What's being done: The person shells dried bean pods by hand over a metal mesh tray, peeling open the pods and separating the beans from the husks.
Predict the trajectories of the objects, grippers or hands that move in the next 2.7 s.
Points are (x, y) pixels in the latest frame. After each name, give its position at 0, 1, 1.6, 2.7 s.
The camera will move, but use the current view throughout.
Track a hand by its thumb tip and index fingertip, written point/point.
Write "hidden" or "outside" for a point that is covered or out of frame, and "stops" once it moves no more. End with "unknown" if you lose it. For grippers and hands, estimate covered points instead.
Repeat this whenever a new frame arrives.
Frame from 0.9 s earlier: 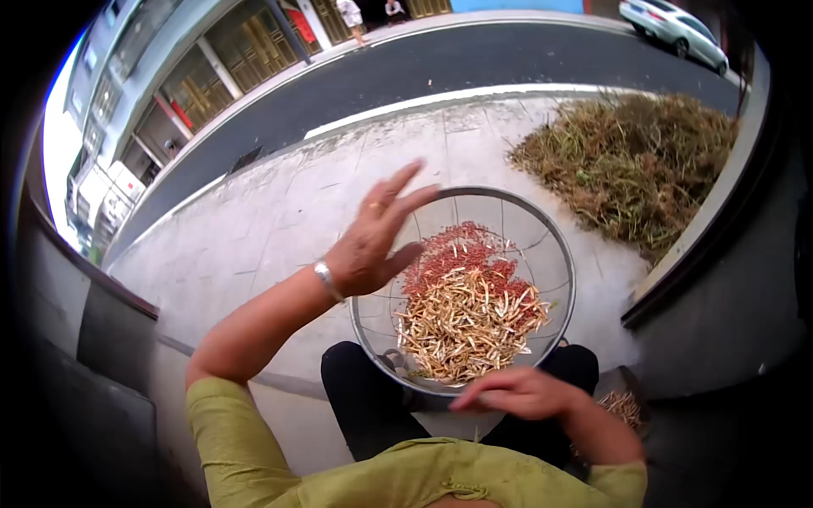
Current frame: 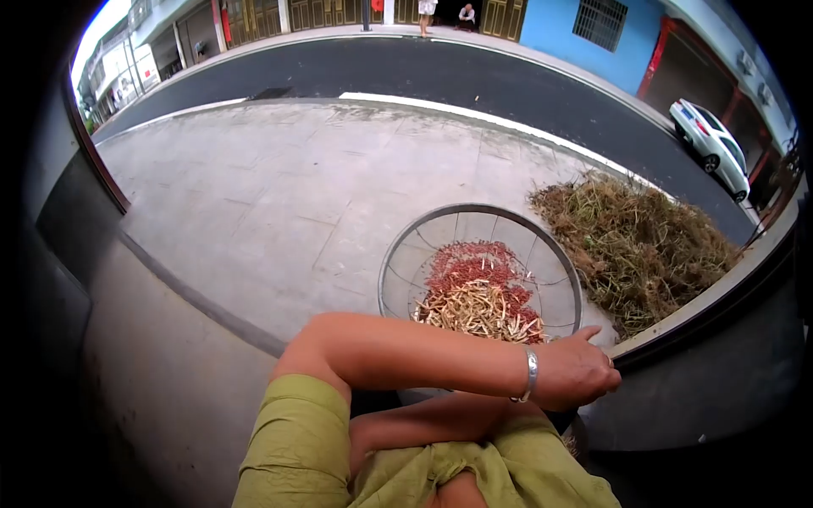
left hand: (587, 388)/(600, 389) (612, 394)/(609, 386) (609, 400)/(607, 392) (458, 256)/(469, 257)
right hand: (325, 487)/(292, 480) (351, 481)/(324, 475) (345, 477)/(320, 471) (510, 371)/(505, 370)

